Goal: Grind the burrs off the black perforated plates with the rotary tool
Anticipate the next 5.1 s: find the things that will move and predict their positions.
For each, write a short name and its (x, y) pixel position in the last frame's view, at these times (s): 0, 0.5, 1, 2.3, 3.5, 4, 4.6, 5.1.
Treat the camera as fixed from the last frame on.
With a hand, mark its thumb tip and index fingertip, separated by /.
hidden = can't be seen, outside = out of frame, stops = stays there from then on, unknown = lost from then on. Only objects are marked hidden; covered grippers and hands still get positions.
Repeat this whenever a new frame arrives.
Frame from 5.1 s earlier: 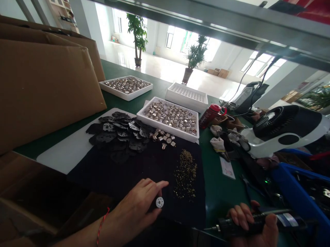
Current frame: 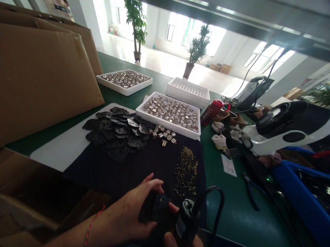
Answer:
black electric rotary tool: hidden outside (295, 245) (232, 223) (221, 206) (292, 240) (285, 237) (239, 238)
left hand: (146, 219)/(163, 184) (144, 213)/(162, 185) (146, 211)/(162, 186) (149, 219)/(163, 186) (152, 220)/(163, 188) (148, 216)/(161, 186) (148, 216)/(162, 186) (151, 220)/(165, 187)

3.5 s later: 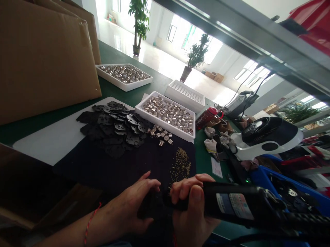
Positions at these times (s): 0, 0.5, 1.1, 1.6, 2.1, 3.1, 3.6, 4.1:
black electric rotary tool: (219, 202) (267, 229) (262, 227) (232, 228) (226, 224) (217, 216) (207, 215) (258, 231)
right hand: (196, 184)/(197, 179) (251, 203)/(250, 200) (249, 203)/(246, 200) (230, 225)/(222, 207) (219, 216)/(215, 201) (202, 206)/(203, 198) (178, 196)/(185, 191) (257, 219)/(249, 208)

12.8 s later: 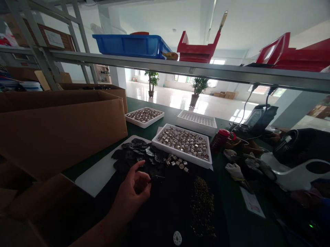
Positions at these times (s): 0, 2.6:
left hand: (149, 182)/(146, 163) outside/(175, 211)

